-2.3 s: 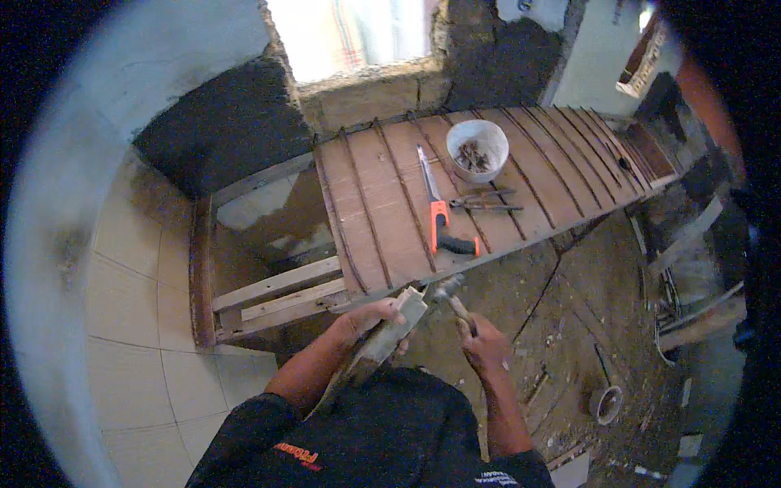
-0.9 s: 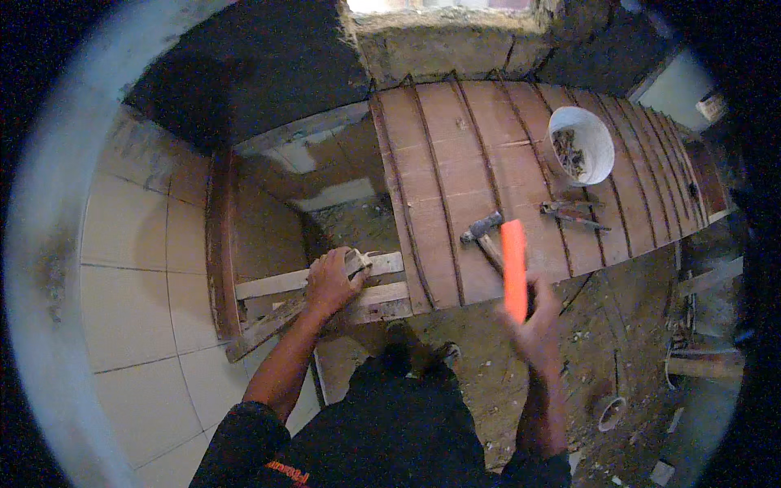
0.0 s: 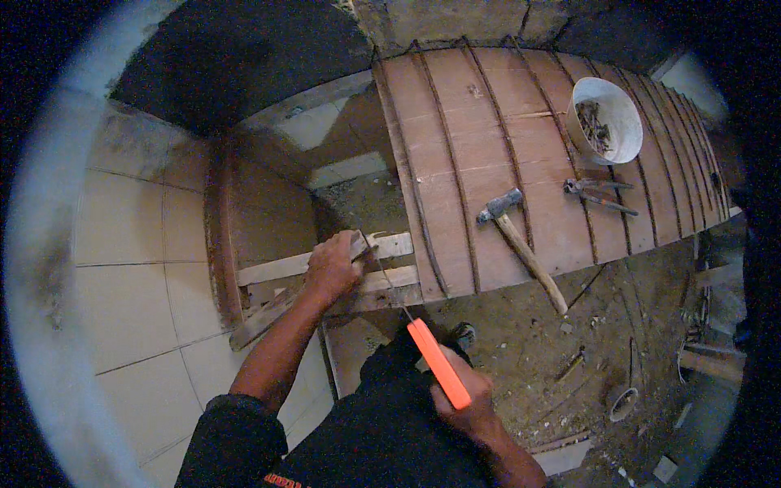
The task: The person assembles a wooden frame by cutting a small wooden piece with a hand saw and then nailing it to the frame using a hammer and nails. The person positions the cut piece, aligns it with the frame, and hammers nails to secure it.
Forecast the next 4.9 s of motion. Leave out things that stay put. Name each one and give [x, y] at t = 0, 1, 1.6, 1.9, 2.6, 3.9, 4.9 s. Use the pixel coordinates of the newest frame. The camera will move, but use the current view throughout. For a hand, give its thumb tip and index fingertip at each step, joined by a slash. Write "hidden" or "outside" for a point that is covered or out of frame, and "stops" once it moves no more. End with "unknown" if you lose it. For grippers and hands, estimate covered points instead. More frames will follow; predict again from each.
wooden batten: [288, 301] [293, 300] [303, 297] [299, 299] [288, 292] [385, 316] [327, 401]
hand saw with orange handle: [417, 329] [388, 286] [406, 326] [368, 242] [693, 227] [634, 173] [639, 182]
left hand: [356, 263]/[350, 236] [354, 265]/[349, 237] [362, 272]/[352, 245] [358, 268]/[351, 242] [368, 243]/[345, 218] [340, 252]/[346, 253] [145, 423]/[186, 403]
right hand: [433, 377]/[437, 342] [403, 352]/[408, 305] [421, 407]/[429, 352] [394, 298]/[395, 269] [660, 236]/[660, 237] [625, 195]/[633, 200] [569, 117]/[567, 117]

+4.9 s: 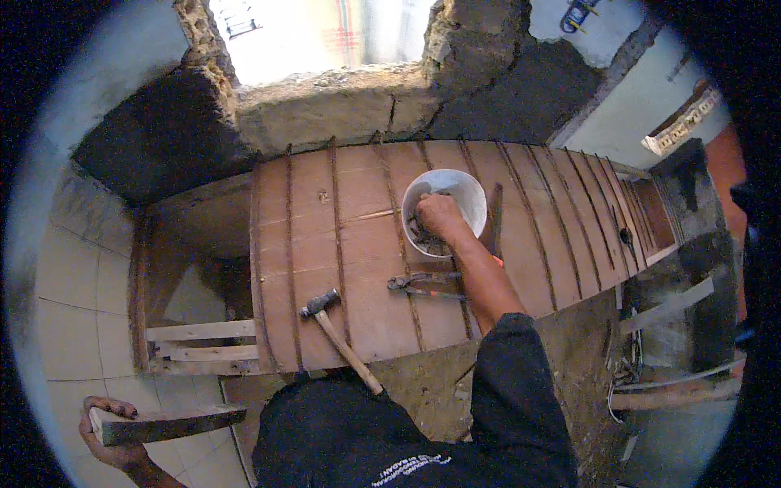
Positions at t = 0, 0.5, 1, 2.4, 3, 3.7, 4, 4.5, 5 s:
wooden batten: [171, 426] [167, 424] [153, 399] [214, 296] [218, 296] [221, 311] [215, 314] [203, 339] [203, 333]
left hand: [80, 410]/[100, 406] [78, 415]/[89, 410] [39, 356]/[51, 348] [172, 292]/[183, 292] [185, 287]/[196, 274] [197, 295]/[205, 281] [193, 306]/[198, 293] [187, 310]/[192, 299] [182, 302]/[191, 290]
right hand: [424, 212]/[424, 211] [448, 181]/[445, 181] [462, 206]/[463, 199] [221, 340]/[234, 321] [243, 334]/[254, 310] [202, 373]/[207, 338] [204, 374]/[203, 340] [198, 403]/[173, 370] [199, 395]/[190, 358]

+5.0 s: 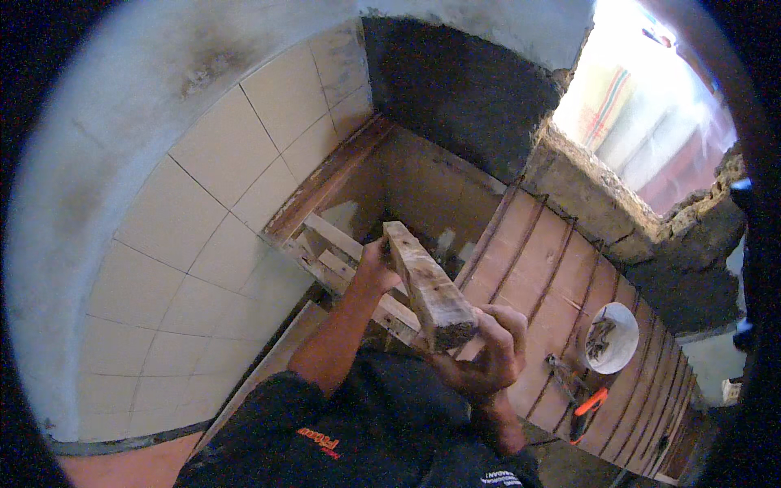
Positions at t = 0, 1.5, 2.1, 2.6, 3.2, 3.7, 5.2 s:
wooden batten: [425, 283] [350, 355] [353, 379] [347, 377] [350, 371] [350, 374] [297, 329]
hammer with wooden handle: [493, 366] [493, 366] [493, 366] [493, 366] [496, 362] [499, 340] [428, 335]
metal nail: hidden [435, 301] [379, 306] [379, 305] [371, 303] hidden hidden
left hand: [387, 229]/[405, 229] [393, 297]/[393, 287] [382, 323]/[382, 307] [381, 313]/[381, 299] [378, 306]/[375, 312] [383, 312]/[383, 307] [287, 266]/[303, 269]
right hand: [428, 344]/[473, 316] [452, 286]/[461, 276] [388, 305]/[393, 300] [384, 308]/[385, 303] [495, 368]/[509, 360] [495, 351]/[497, 354] [432, 350]/[436, 349]

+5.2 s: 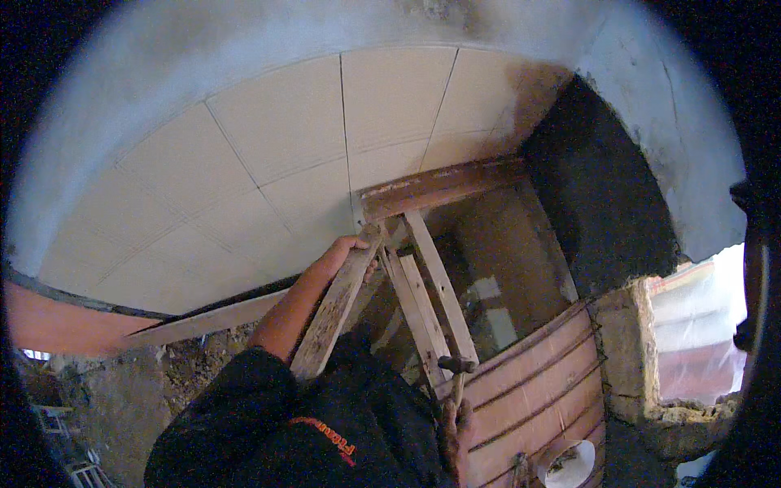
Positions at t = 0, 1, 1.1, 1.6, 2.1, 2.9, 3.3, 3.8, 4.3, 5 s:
wooden batten: [334, 307] [357, 297] [358, 296] [352, 300] [328, 201] [324, 227] [322, 216] [318, 222] [321, 228] [332, 235]
hammer with wooden handle: [456, 390] [398, 250] [392, 246] [361, 263] [410, 258] [366, 189] [361, 161] [359, 212] [364, 220] [359, 145]
left hand: [363, 243]/[374, 255] [381, 220]/[391, 231] [380, 220]/[390, 231] [380, 226]/[391, 240] [340, 103]/[358, 134] [304, 86]/[330, 113] [304, 85]/[327, 109] [307, 89]/[329, 116] [288, 97]/[324, 114] [292, 94]/[328, 108]
right hand: [450, 404]/[450, 402] [408, 277]/[420, 278] [399, 279]/[410, 266] [389, 291]/[396, 271] [414, 290]/[423, 260] [381, 219]/[389, 186] [372, 188]/[383, 158] [367, 198]/[371, 170] [383, 223]/[392, 192] [390, 166]/[397, 155]

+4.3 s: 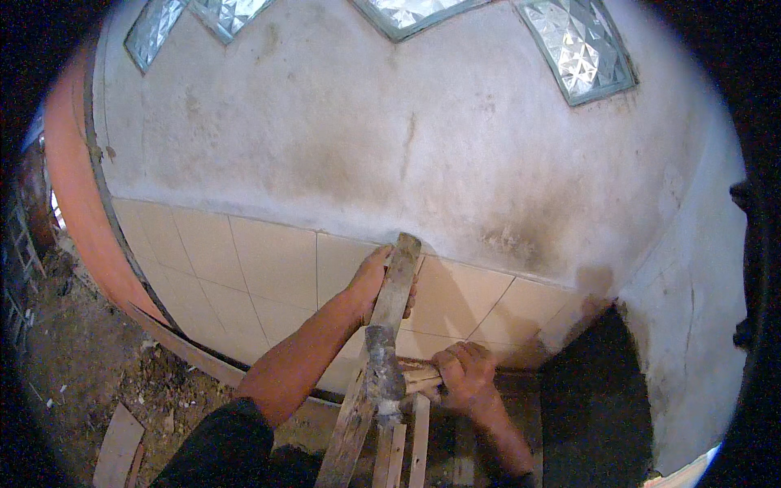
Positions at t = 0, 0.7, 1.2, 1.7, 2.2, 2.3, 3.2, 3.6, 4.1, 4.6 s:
wooden batten: [367, 364] [373, 373] [377, 376] [399, 389] [420, 400] [423, 401] [456, 404] [456, 427] [447, 464] [423, 429]
hammer with wooden handle: [411, 377] [431, 316] [455, 385] outside outside outside outside stops
left hand: [392, 245]/[413, 275] [396, 244]/[418, 271] [412, 250]/[421, 269] unknown
right hand: [420, 383]/[439, 363] [445, 341]/[454, 335] [437, 389]/[463, 366] outside outside outside unknown

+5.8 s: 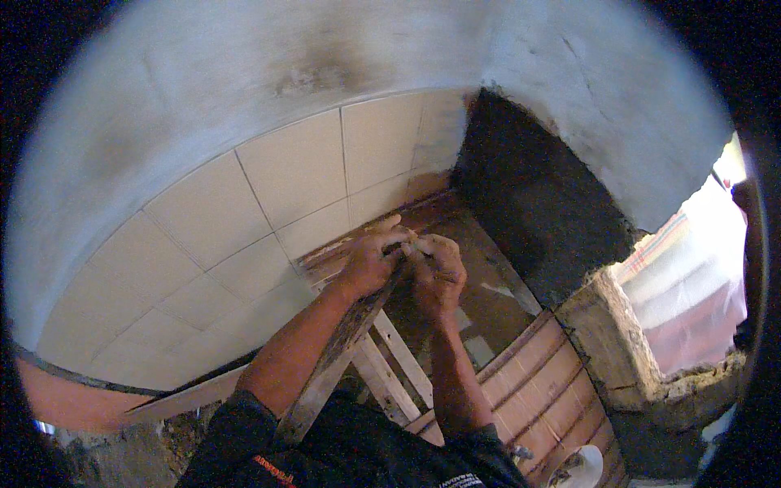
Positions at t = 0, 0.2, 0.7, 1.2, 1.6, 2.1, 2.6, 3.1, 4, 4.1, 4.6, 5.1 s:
wooden batten: [342, 342] [342, 343] [308, 332] [310, 329] [314, 336] [302, 346] [293, 352] [290, 332] [301, 342] [307, 342] [311, 342] [314, 341]
hammer with wooden handle: [516, 459] [516, 459] [519, 459] [520, 460] [474, 329] [292, 273] [306, 282] [293, 226] [306, 305] [294, 339] [313, 401] [328, 310]
metal nail: [405, 245] hidden hidden hidden hidden [323, 223] [299, 234] [319, 227] hidden hidden hidden hidden
left hand: [401, 254]/[408, 237] [396, 252]/[408, 240] [349, 234]/[350, 227] [335, 228]/[336, 220] [352, 230]/[353, 222] [331, 237]/[333, 223] [307, 248]/[309, 235] [318, 239]/[307, 212] [319, 222]/[329, 241] [325, 225]/[334, 244] [336, 225]/[348, 241] [342, 231]/[348, 247]
right hand: [414, 250]/[418, 242] [407, 260]/[414, 246] [498, 435]/[522, 432] [524, 449]/[532, 444] [482, 354]/[480, 337] [374, 292]/[391, 278] [361, 292]/[372, 274] [319, 241]/[325, 239] [361, 313]/[368, 282] [364, 329]/[361, 294] [381, 332]/[385, 328] [385, 319]/[398, 310]

